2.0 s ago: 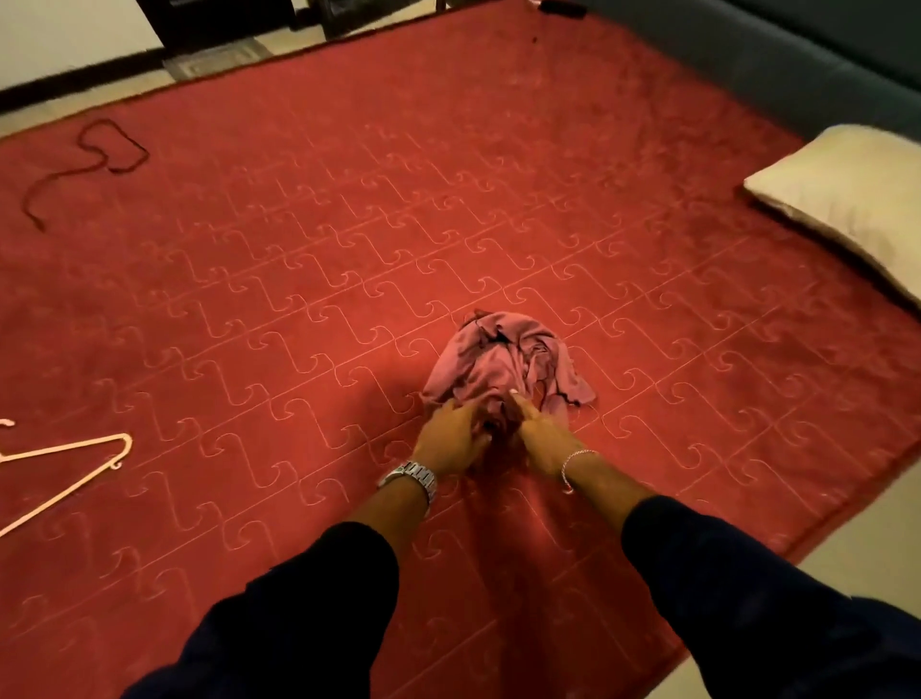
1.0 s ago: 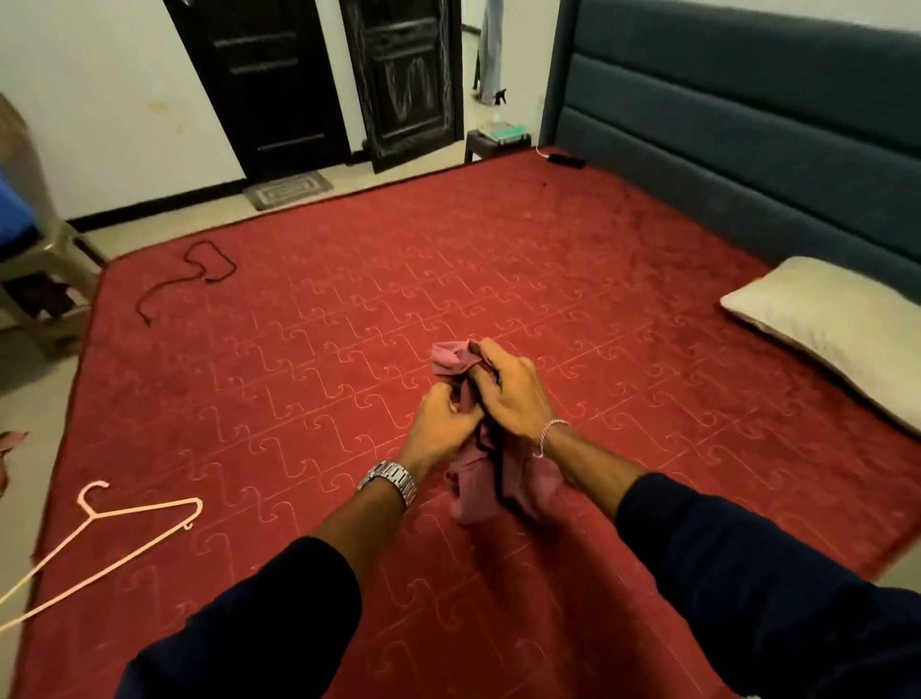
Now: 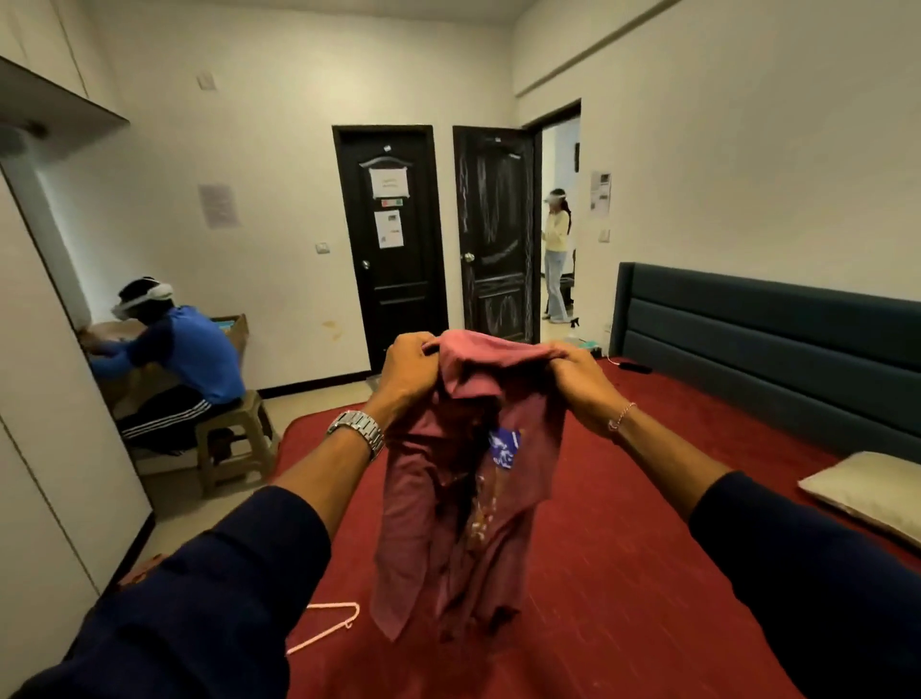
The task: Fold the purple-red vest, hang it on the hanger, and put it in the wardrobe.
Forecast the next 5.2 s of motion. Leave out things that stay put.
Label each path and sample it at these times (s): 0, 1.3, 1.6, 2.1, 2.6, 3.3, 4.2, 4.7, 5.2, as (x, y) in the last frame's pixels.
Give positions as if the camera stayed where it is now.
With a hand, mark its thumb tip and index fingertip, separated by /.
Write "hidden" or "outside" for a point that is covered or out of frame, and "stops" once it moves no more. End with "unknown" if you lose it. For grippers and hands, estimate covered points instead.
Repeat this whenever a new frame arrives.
purple-red vest: (468, 476) (405, 445) (436, 456) (468, 411) (469, 463) (440, 462) (420, 450) (391, 447) (425, 495)
left hand: (449, 350)/(434, 370) (392, 258)/(411, 278) (401, 287)/(408, 288) (345, 360)/(354, 374) (439, 301)/(439, 287) (432, 349)/(416, 285) (364, 245)/(372, 257) (247, 241)/(254, 249) (371, 271)/(356, 255)
right hand: (548, 371)/(521, 360) (391, 290)/(397, 292) (394, 252)/(432, 273) (461, 205)/(486, 247) (421, 277)/(426, 275) (422, 307)/(429, 332) (449, 322)/(458, 331) (511, 294)/(496, 291) (389, 242)/(383, 253)

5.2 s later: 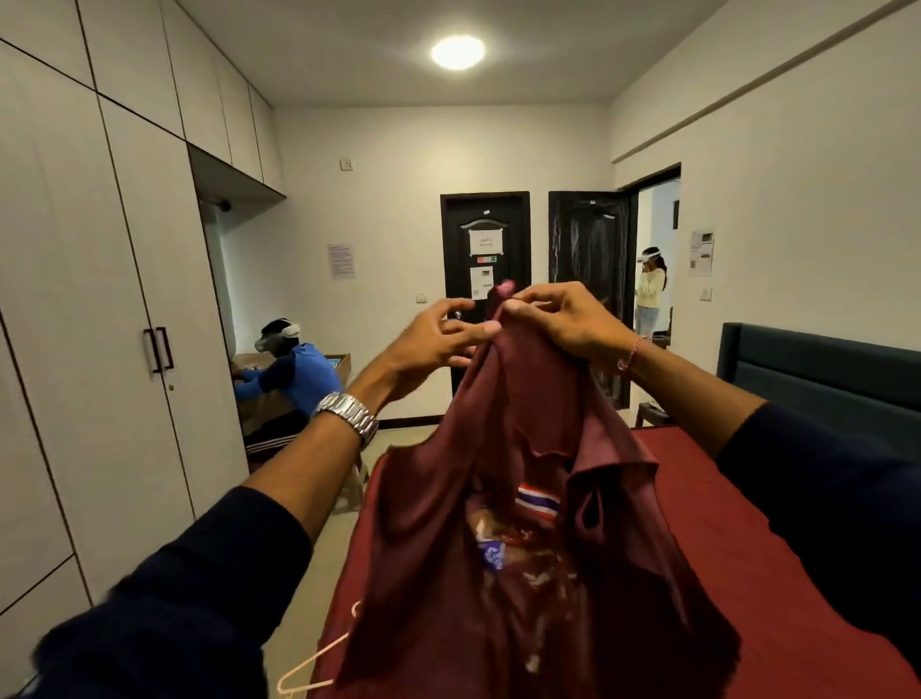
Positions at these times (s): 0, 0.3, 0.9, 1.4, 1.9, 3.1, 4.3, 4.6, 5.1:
purple-red vest: (525, 519) (558, 526) (446, 540) (402, 524) (439, 560) (462, 568) (592, 644) (594, 643) outside
left hand: (496, 328)/(480, 314) (514, 338)/(490, 367) (479, 295)/(471, 319) (408, 301)/(401, 314) (404, 308)/(406, 314) (331, 344)/(335, 377) (425, 285)/(388, 314) (452, 346)/(427, 368) (472, 515)/(458, 541)
right hand: (510, 306)/(504, 314) (513, 358)/(526, 356) (479, 482)/(458, 436) (462, 491)/(466, 470) (413, 446)/(433, 453) (530, 307)/(521, 311) (720, 282)/(705, 279) (657, 340)/(651, 344) (585, 530)/(583, 538)

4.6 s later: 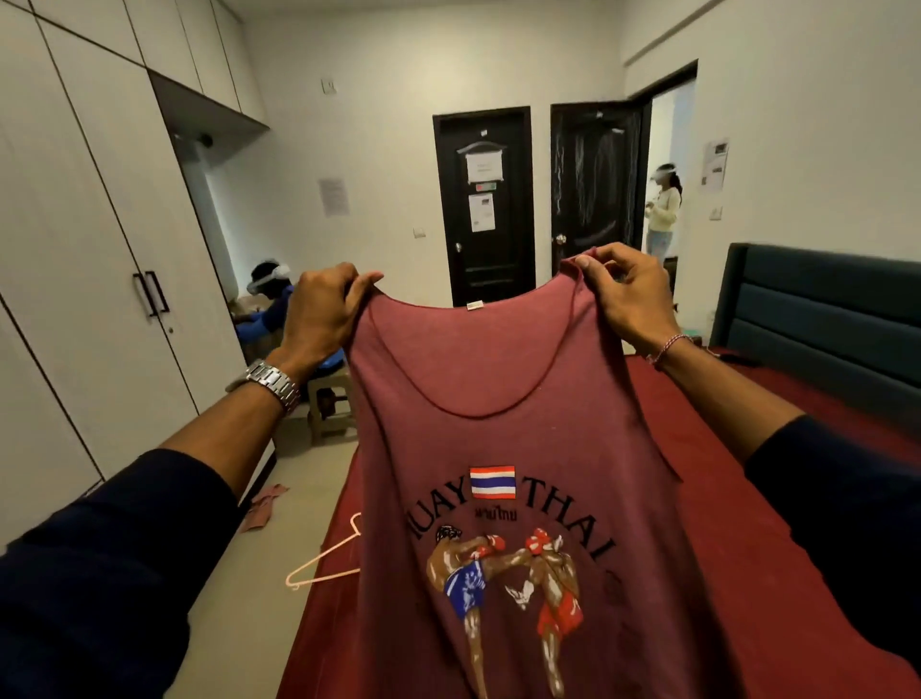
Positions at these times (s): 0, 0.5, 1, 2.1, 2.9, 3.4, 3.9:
purple-red vest: (504, 533) (491, 594) (510, 622) (510, 647) (505, 653) (504, 657) (510, 666)
left hand: (376, 271)/(357, 294) (445, 437)/(431, 459) (474, 530)/(467, 504) (449, 617)/(445, 589) outside outside outside
right hand: (579, 254)/(576, 260) (551, 447)/(549, 454) (543, 515)/(539, 498) (556, 613)/(562, 593) outside outside outside

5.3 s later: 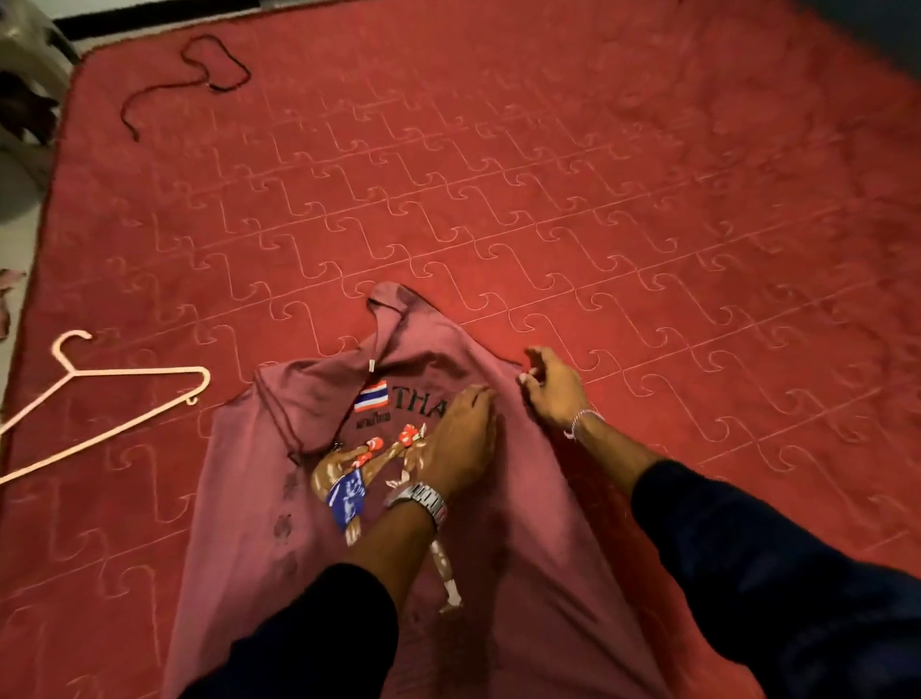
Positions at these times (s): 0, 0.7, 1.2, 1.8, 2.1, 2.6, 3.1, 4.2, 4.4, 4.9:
purple-red vest: (403, 512) (399, 489) (399, 490) (392, 497) (386, 477) (385, 461) (382, 454) (369, 476) (374, 477) (374, 483)
left hand: (487, 415)/(487, 393) (510, 393)/(492, 357) (395, 382)/(377, 381) (284, 362)/(293, 377) (267, 291)/(267, 300) (272, 290)/(267, 280) (303, 302)/(298, 272) (208, 403)/(193, 399) (215, 407)/(207, 412) (209, 423)/(199, 424)
right hand: (525, 380)/(529, 356) (522, 347)/(530, 343) (465, 331)/(468, 318) (389, 281)/(392, 294) (408, 279)/(396, 268) (421, 262)/(416, 252) (335, 299)/(336, 279) (264, 356)/(272, 310) stops

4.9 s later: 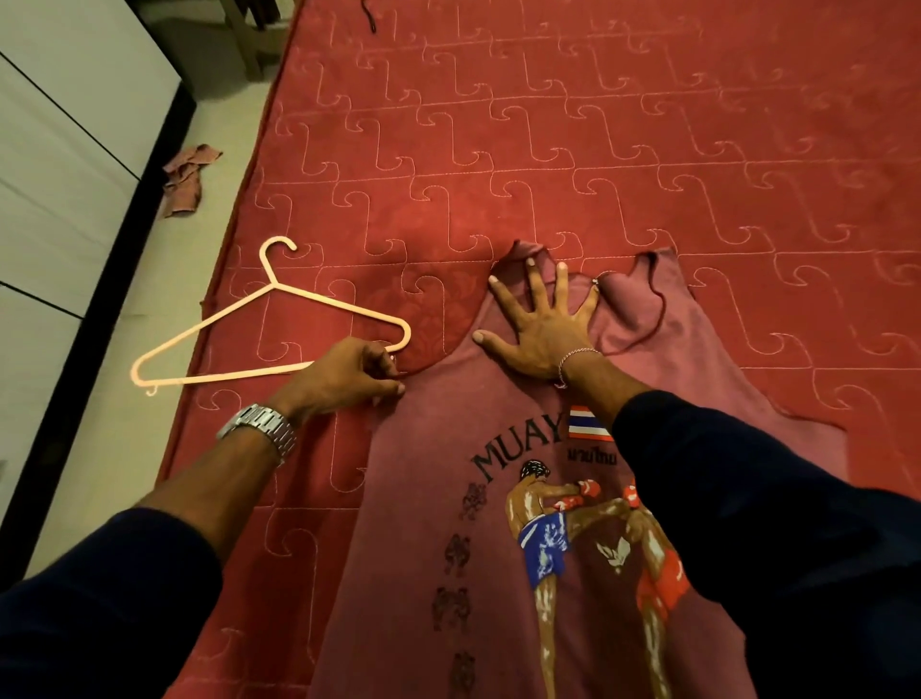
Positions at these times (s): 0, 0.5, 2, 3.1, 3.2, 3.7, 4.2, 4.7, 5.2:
purple-red vest: (578, 540) (582, 537) (595, 524) (594, 495) (594, 495) (578, 513) (575, 508) (593, 515) (587, 508)
peach plastic hanger: (273, 331) (273, 331) (273, 331) (273, 331) (273, 331) (271, 334) (293, 360) (530, 267) (710, 262)
left hand: (402, 393)/(391, 390) (440, 381)/(436, 363) (605, 323)/(591, 312) (553, 275)/(548, 238) (527, 280)/(525, 238) (384, 330)/(356, 311) (373, 331)/(395, 308) (608, 345)/(629, 319) (541, 299)/(508, 303)
right hand: (478, 330)/(495, 275) (479, 330)/(496, 276) (683, 273)/(689, 286) (696, 254)/(718, 245) (696, 256)/(727, 243) (550, 295)/(555, 294) (529, 275)/(542, 294) (586, 268)/(578, 273) (778, 272)/(749, 270)

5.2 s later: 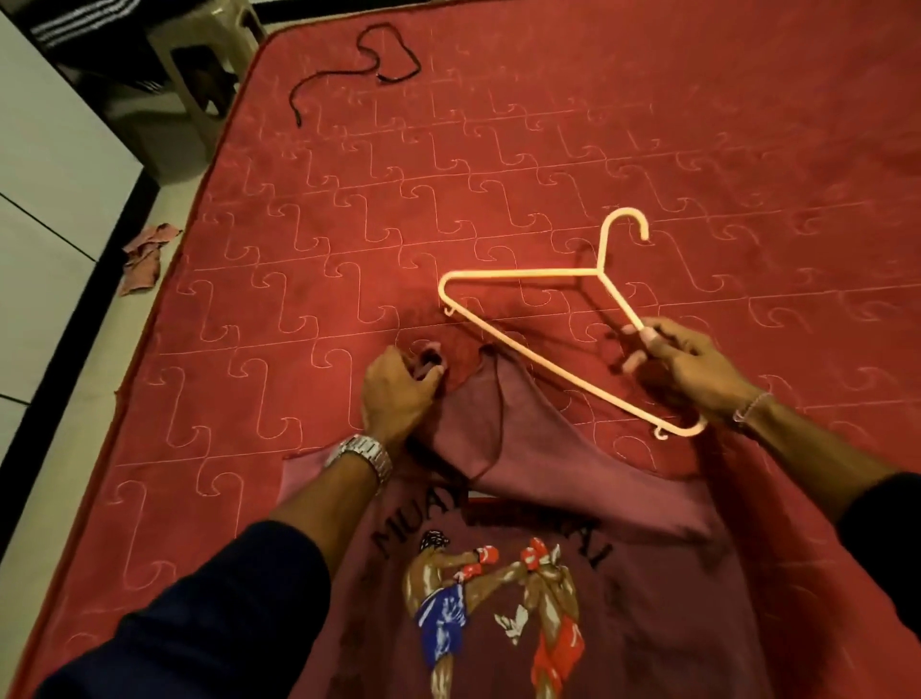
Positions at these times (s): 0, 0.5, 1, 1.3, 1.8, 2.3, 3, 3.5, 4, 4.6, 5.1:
purple-red vest: (489, 576) (492, 579) (491, 586) (490, 593) (493, 601) (490, 602) (490, 610) (489, 611) (488, 610) (488, 600) (488, 599)
peach plastic hanger: (583, 324) (587, 367) (570, 379) (588, 382) (573, 378) (589, 372) (587, 377) (577, 402) (598, 345) (567, 357) (510, 357)
left hand: (439, 367)/(409, 372) (395, 339)/(425, 343) (413, 351)/(415, 364) (383, 363)/(388, 358) (383, 357)/(404, 355) (372, 370)/(339, 335) (386, 347)/(381, 375) (415, 368)/(384, 360) (372, 375)/(364, 321) (373, 327)/(355, 347) (375, 333)/(367, 338)
right hand: (644, 329)/(621, 328) (657, 357)/(631, 363) (641, 358)/(616, 368) (674, 370)/(634, 370) (656, 362)/(625, 365) (670, 358)/(636, 358) (670, 359)/(637, 361) (667, 385)/(624, 382) (675, 340)/(643, 338) (648, 346)/(618, 343) (590, 339)/(560, 340)

